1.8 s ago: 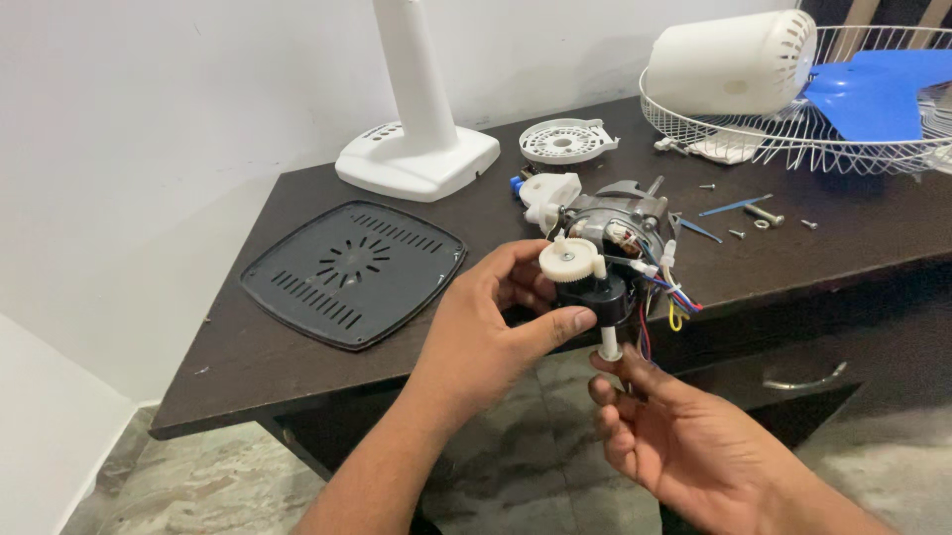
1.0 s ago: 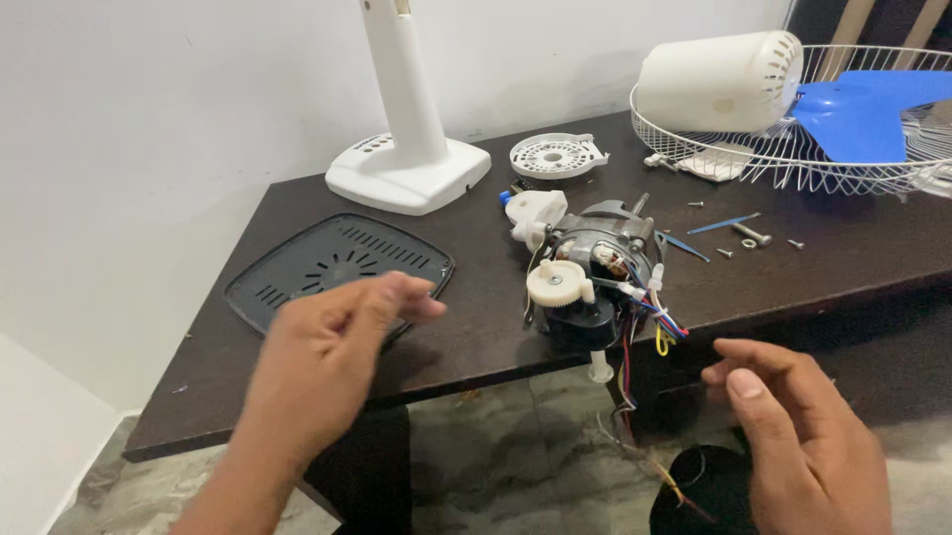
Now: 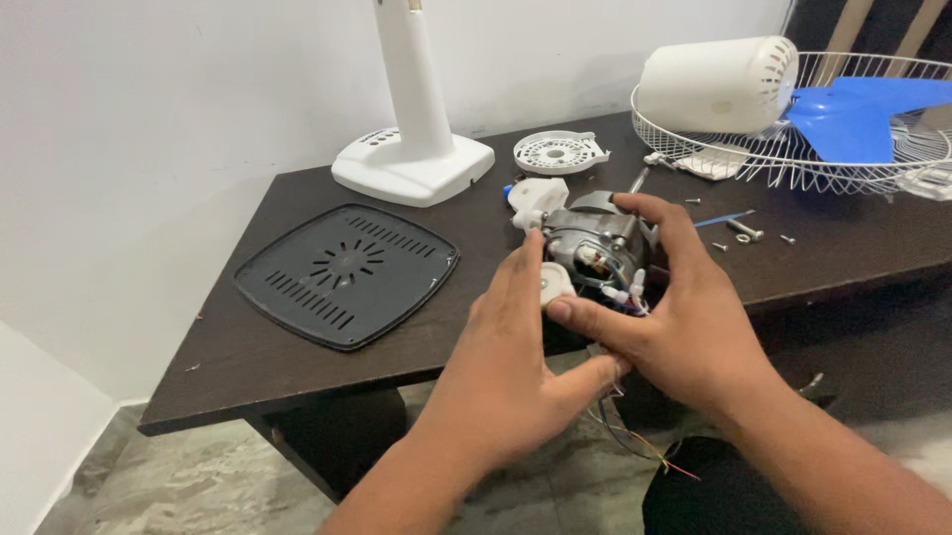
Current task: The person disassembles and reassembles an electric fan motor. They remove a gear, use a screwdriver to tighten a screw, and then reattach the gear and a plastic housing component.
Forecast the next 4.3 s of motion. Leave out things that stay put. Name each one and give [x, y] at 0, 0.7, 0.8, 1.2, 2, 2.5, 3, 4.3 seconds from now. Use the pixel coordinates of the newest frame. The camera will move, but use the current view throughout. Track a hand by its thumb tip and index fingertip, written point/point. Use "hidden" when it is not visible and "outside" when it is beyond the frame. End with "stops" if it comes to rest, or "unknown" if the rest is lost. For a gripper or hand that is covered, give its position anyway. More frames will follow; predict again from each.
metal fan motor assembly with gearbox, white bracket and wires: [593, 253] [595, 273] [594, 270] [546, 180] [526, 226] [497, 228] [441, 226] [414, 232]
left hand: [617, 372]/[515, 228] [575, 388]/[530, 244] [577, 373]/[529, 224] [566, 274]/[468, 144] [570, 297]/[471, 177] [536, 261]/[497, 203] [354, 193]/[452, 188] [343, 216]/[430, 194]
right hand: [551, 308]/[617, 199] [551, 359]/[622, 241] [549, 351]/[619, 236] [513, 256]/[540, 125] [512, 289]/[500, 223] [492, 337]/[491, 239] [537, 205]/[521, 197] [503, 250]/[494, 240]

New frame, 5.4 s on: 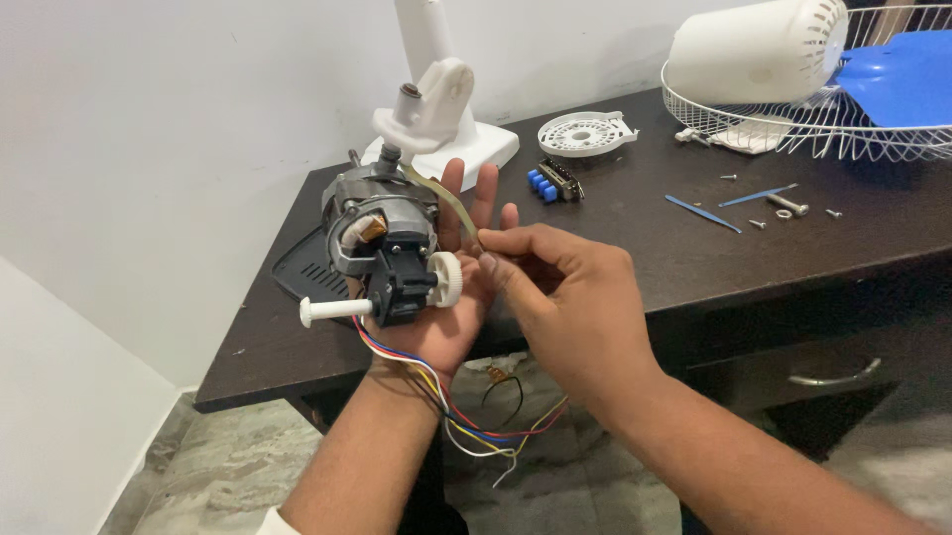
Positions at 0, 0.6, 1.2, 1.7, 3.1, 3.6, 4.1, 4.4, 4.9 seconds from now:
metal fan motor assembly with gearbox, white bracket and wires: [381, 226] [368, 232] [387, 228] [429, 226] [452, 222] [473, 217] [501, 208] [527, 190] [558, 169]
left hand: [357, 220]/[422, 163] [364, 235]/[427, 174] [350, 236]/[423, 176] [350, 214]/[461, 191] [367, 200]/[489, 210] [403, 205]/[499, 224] [472, 227]/[498, 221] [499, 231]/[524, 209] [555, 195]/[502, 182]
right hand: [494, 266]/[486, 246] [429, 307]/[473, 251] [433, 290]/[492, 255] [444, 275]/[493, 255] [494, 265]/[504, 266] [520, 244]/[507, 266] [570, 242]/[517, 269] [606, 228]/[549, 252] [625, 215]/[581, 245]

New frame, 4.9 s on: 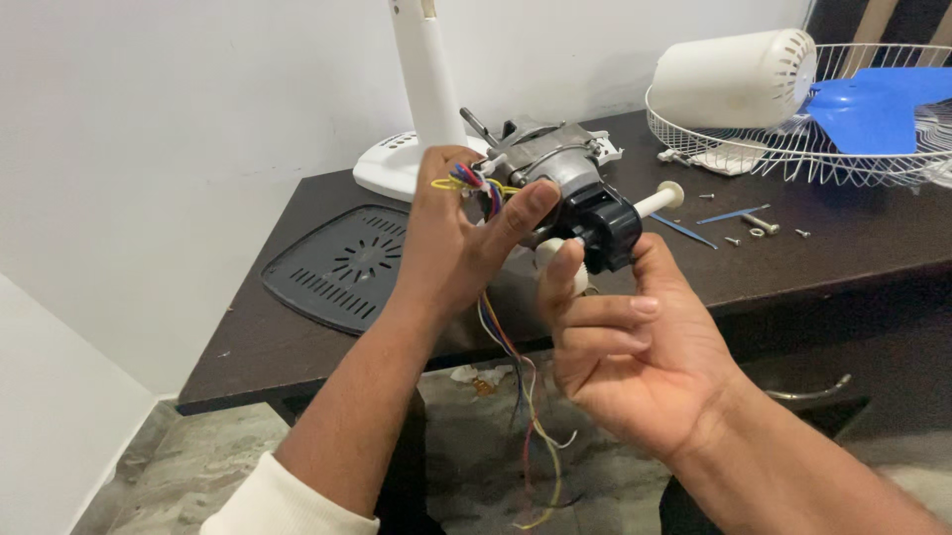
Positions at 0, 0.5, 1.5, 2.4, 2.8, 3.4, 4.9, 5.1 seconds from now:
metal fan motor assembly with gearbox, white bracket and wires: [553, 178] [558, 184] [516, 175] [521, 178] [521, 179] [518, 170] [527, 165] [527, 168]
left hand: [551, 203]/[498, 190] [530, 159]/[546, 208] [465, 159]/[517, 210] [481, 166]/[524, 224] [482, 169]/[519, 228] [482, 168]/[517, 206] [454, 184]/[492, 182] [456, 186]/[492, 180]
right hand: [616, 224]/[575, 250] [625, 208]/[589, 228] [596, 139]/[625, 125] [545, 178]/[578, 109] [534, 176]/[580, 138] [542, 171]/[584, 134] [541, 240]/[603, 157] [544, 255]/[609, 163]

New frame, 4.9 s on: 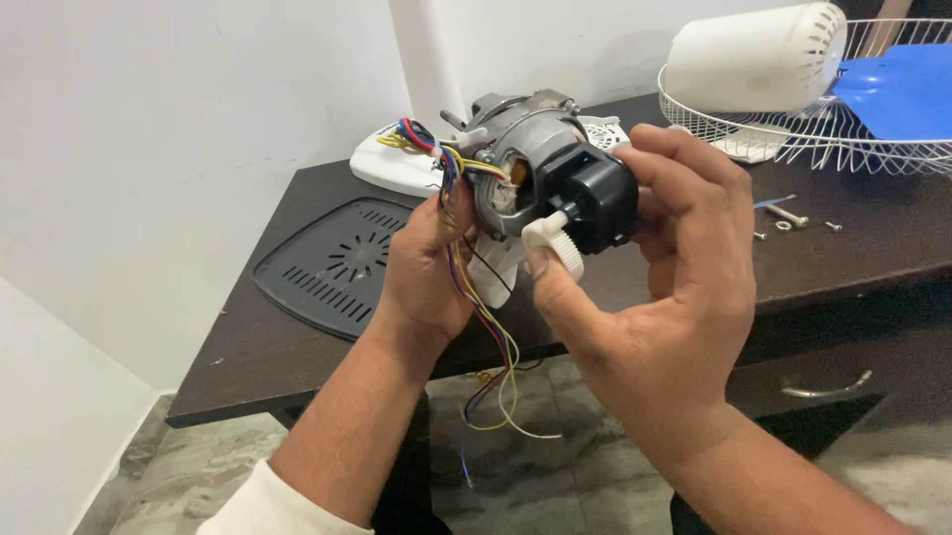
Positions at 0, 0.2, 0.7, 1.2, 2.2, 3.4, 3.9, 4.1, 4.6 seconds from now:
metal fan motor assembly with gearbox, white bracket and wires: [533, 163] [533, 167] [522, 170] [483, 175] [486, 203] [519, 168] [516, 171] [514, 172] [523, 186]
left hand: [452, 183]/[495, 180] [455, 185]/[494, 178] [435, 180]/[476, 194] [414, 182]/[470, 176] [418, 193]/[459, 193] [448, 171]/[537, 187] [464, 189]/[531, 177] [464, 189]/[535, 181] [464, 204]/[531, 185]
right hand: [549, 251]/[620, 157] [553, 267]/[628, 164] [509, 281]/[591, 180] [443, 303]/[507, 201] [468, 337]/[498, 285] [521, 227]/[580, 166] [521, 270]/[574, 208] [517, 273]/[574, 217] [520, 293]/[589, 252]

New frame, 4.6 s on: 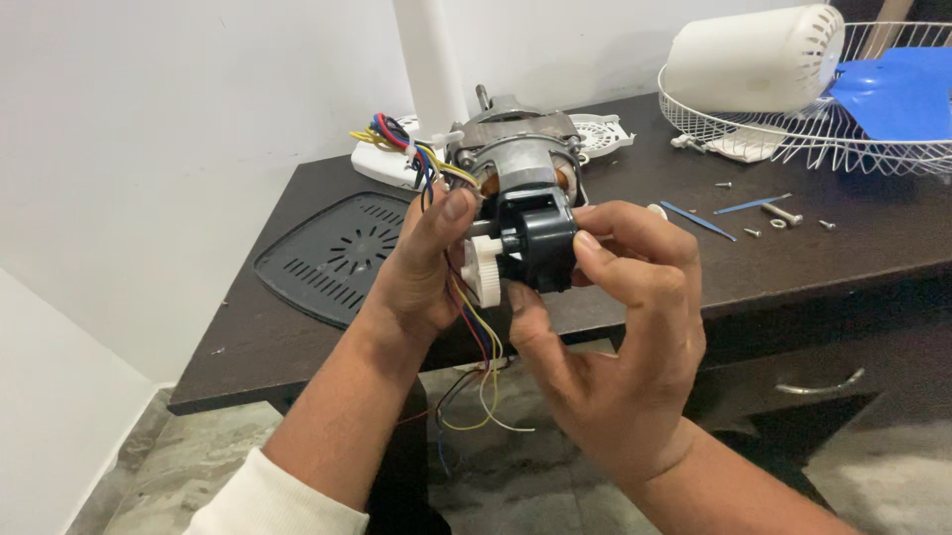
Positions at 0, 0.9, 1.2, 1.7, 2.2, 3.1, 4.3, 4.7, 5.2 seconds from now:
metal fan motor assembly with gearbox, white bracket and wires: [521, 178] [469, 210] [455, 212] [429, 218] [434, 217] [474, 198] [486, 188] stops
left hand: [462, 196]/[529, 179] [417, 246]/[483, 193] [419, 231]/[464, 198] [380, 221]/[461, 213] [383, 217]/[456, 210] [399, 141]/[493, 164] [407, 145]/[509, 178] [410, 149]/[505, 180] [407, 152]/[477, 165]
right hand: [517, 284]/[585, 242] [487, 323]/[545, 299] [480, 328]/[536, 242] [466, 320]/[486, 239] [475, 317]/[495, 237] [515, 208]/[546, 150] [557, 278]/[553, 271] [580, 202]/[588, 225] [500, 291]/[546, 193]

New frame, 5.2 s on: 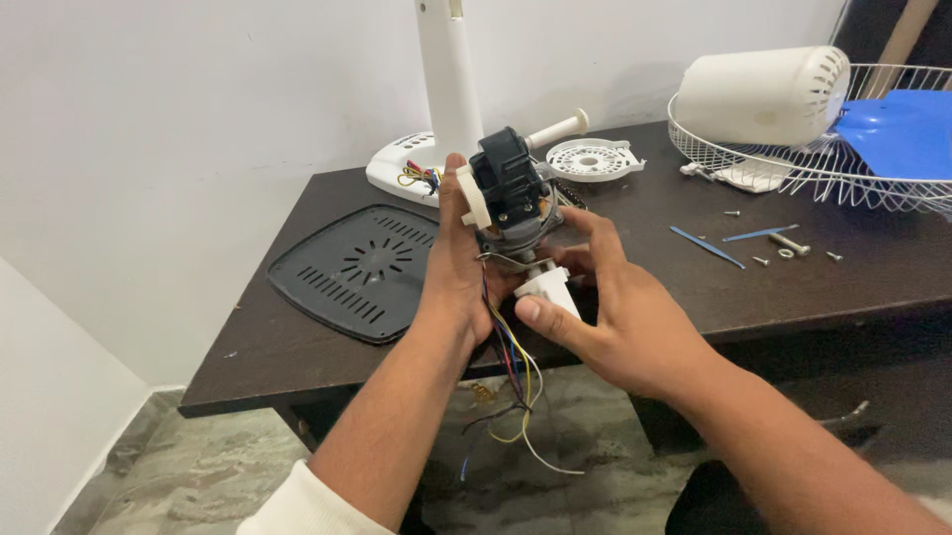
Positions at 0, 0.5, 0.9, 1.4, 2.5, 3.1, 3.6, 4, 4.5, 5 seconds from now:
metal fan motor assembly with gearbox, white bracket and wires: [513, 202] [511, 204] [511, 206] [514, 207] [514, 205] [510, 209] [505, 213] [508, 211] [508, 216] [495, 211]
left hand: [442, 165]/[505, 180] [444, 166]/[519, 192] [445, 167]/[521, 193] [440, 171]/[502, 182] [446, 181]/[496, 183] [439, 187]/[496, 185] [437, 191]/[504, 191] [446, 187]/[519, 194] [448, 189]/[511, 199] [423, 185]/[500, 188]
right hand: [527, 306]/[574, 211] [570, 298]/[562, 212] [573, 297]/[567, 219] [515, 329]/[575, 222] [543, 361]/[557, 237] [538, 363]/[556, 239] [549, 304]/[555, 251] [553, 301]/[555, 249] [561, 315]/[556, 262] [559, 308]/[547, 261]

